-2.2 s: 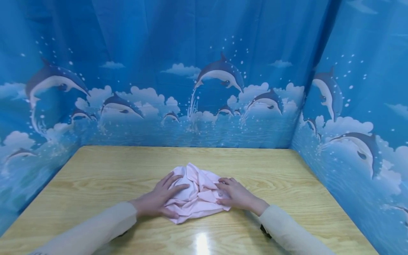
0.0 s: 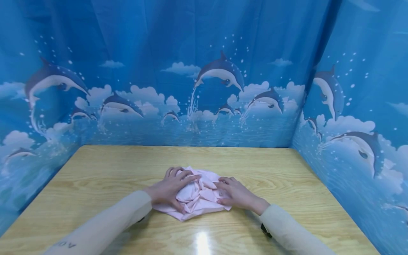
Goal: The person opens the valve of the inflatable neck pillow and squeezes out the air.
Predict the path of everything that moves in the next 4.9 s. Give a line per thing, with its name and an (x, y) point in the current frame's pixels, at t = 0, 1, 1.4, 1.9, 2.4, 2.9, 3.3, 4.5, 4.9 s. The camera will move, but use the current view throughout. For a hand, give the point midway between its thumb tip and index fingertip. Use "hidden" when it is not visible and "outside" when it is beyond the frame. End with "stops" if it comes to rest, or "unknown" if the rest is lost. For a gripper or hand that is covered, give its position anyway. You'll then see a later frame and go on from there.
left hand: (194, 194) (197, 196) (197, 197) (200, 198) (203, 198) (206, 196) (206, 197) (206, 201) (208, 201)

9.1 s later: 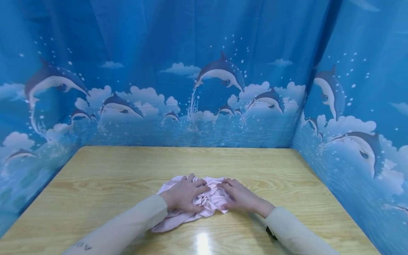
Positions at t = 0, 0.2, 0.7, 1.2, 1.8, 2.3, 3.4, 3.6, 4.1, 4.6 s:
left hand: (208, 198) (208, 200) (208, 200) (204, 201) (189, 208) (189, 207) (177, 219) (178, 219) (180, 211) (185, 206)

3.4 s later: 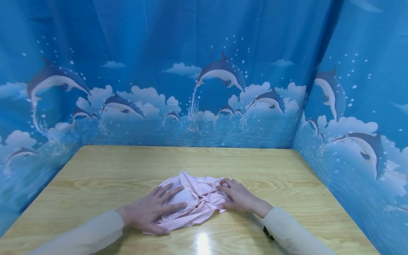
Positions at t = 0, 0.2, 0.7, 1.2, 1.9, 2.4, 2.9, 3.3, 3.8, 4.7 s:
left hand: (177, 219) (178, 218) (180, 211) (186, 205) (197, 202) (198, 201) (207, 193) (208, 197) (208, 198) (211, 196)

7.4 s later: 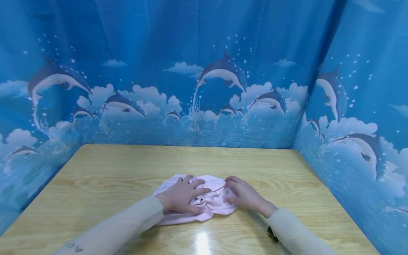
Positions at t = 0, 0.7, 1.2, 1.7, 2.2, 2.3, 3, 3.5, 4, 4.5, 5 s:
left hand: (208, 200) (203, 195) (197, 195) (190, 197) (187, 194) (187, 194) (182, 190) (175, 184) (181, 189) (174, 184) (172, 182)
right hand: (224, 195) (223, 195) (220, 193) (217, 197) (217, 196) (217, 196) (221, 194) (224, 190) (220, 189) (225, 185) (229, 182)

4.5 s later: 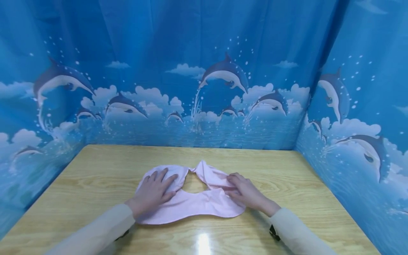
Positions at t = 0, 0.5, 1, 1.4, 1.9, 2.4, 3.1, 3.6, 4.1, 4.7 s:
left hand: (175, 184) (173, 182) (178, 191) (179, 193) (178, 192) (178, 191) (177, 191) (176, 194) (174, 196) (174, 197)
right hand: (226, 186) (231, 183) (225, 178) (220, 175) (223, 174) (229, 169) (235, 168) (232, 175) (229, 191) (227, 190)

